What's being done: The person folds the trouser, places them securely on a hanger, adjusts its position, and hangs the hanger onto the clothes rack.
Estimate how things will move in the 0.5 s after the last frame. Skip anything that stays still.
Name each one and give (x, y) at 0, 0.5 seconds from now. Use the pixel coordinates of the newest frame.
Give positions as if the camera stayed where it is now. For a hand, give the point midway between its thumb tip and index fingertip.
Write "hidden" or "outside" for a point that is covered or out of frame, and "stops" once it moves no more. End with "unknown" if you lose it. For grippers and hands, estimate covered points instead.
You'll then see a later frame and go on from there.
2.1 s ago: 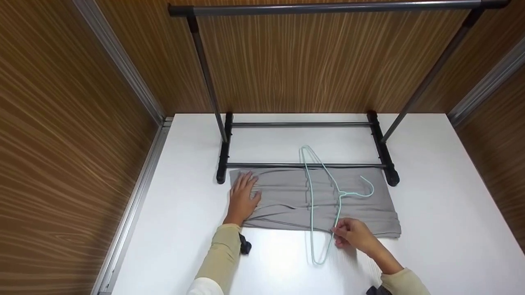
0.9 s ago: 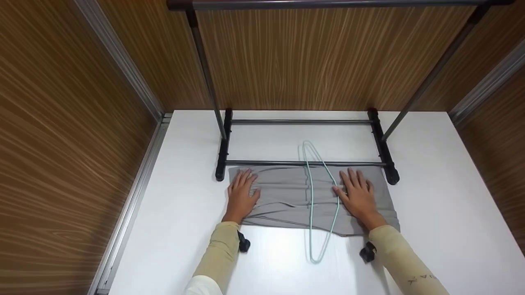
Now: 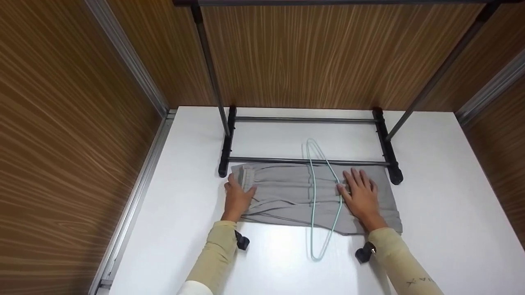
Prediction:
left hand: (248, 177) (260, 175)

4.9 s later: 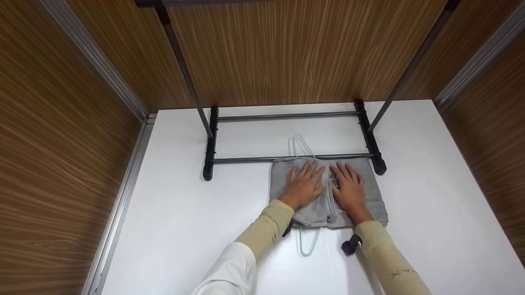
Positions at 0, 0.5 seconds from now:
left hand: (329, 174) (326, 187)

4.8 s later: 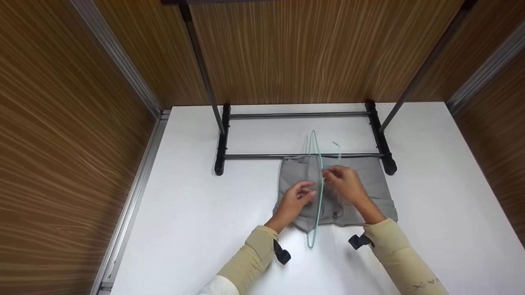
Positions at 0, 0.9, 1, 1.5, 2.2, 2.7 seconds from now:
mint green wire hanger: (318, 183) (312, 182) (311, 182) (305, 181) (304, 182) (314, 183)
gray trousers: (336, 192) (336, 191) (336, 191) (337, 191) (337, 182) (345, 177)
left hand: (319, 188) (318, 175) (317, 173) (311, 166) (311, 166) (318, 168)
right hand: (326, 170) (351, 176) (347, 178) (329, 179) (333, 162) (355, 155)

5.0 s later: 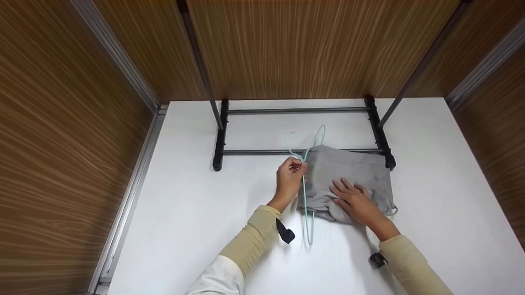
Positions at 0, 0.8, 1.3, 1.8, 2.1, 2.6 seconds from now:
mint green wire hanger: (308, 177) (305, 175) (316, 169) (322, 158) (326, 149) hidden
gray trousers: (346, 184) (348, 183) (344, 185) (326, 179) (311, 176) hidden
left hand: (309, 163) (301, 160) (321, 150) (330, 134) (335, 122) unknown
right hand: (337, 191) (345, 193) (335, 203) (328, 199) (314, 191) unknown

